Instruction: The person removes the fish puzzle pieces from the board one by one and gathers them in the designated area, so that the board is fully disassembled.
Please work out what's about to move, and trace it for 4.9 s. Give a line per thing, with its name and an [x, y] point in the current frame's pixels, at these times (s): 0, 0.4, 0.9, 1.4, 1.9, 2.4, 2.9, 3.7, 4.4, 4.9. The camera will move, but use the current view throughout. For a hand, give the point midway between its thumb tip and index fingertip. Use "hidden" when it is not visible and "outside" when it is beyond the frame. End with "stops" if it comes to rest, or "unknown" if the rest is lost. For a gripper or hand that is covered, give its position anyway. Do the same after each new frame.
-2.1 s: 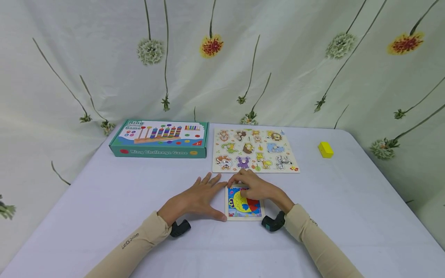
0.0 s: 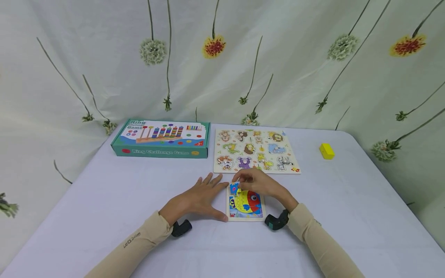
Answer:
blue fish tail puzzle piece: [236, 188] [242, 185] [257, 187] [268, 191] [272, 192] [272, 193] [272, 193] [272, 193] hidden hidden
right hand: [228, 184] [236, 181] [248, 182] [260, 187] [263, 187] [264, 189] [264, 188] [259, 183] [235, 188] [233, 191]

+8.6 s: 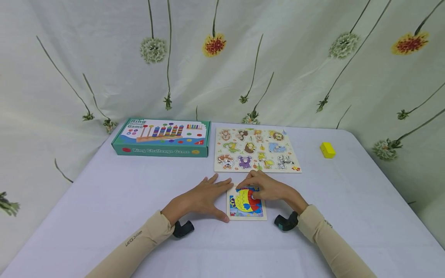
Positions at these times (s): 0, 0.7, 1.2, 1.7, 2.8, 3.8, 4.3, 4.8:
yellow and red fish back puzzle piece: [244, 192] [245, 190] [245, 191] [244, 190] [244, 189] [249, 184] [264, 183] [280, 187]
right hand: [236, 192] [237, 191] [236, 189] [236, 188] [238, 187] [243, 181] [258, 180] [273, 185]

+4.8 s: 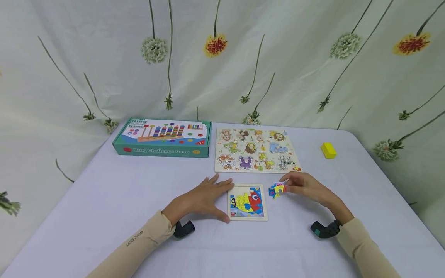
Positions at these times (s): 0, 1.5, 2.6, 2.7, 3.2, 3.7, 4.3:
yellow and red fish back puzzle piece: [281, 188] [289, 192] [289, 192] [289, 192] hidden hidden hidden
right hand: [274, 186] [285, 190] [281, 184] [276, 180] [255, 186] [245, 190] [247, 194]

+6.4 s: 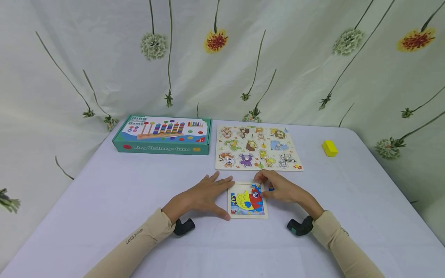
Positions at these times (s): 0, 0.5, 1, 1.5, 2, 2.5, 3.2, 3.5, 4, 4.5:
blue and red fish eye puzzle piece: [257, 190] [255, 190] [256, 190] [256, 188] [263, 183] [279, 182] [305, 185] [306, 187] stops
right hand: [247, 189] [246, 189] [246, 188] [247, 187] [253, 182] [269, 182] [294, 184] [297, 186] stops

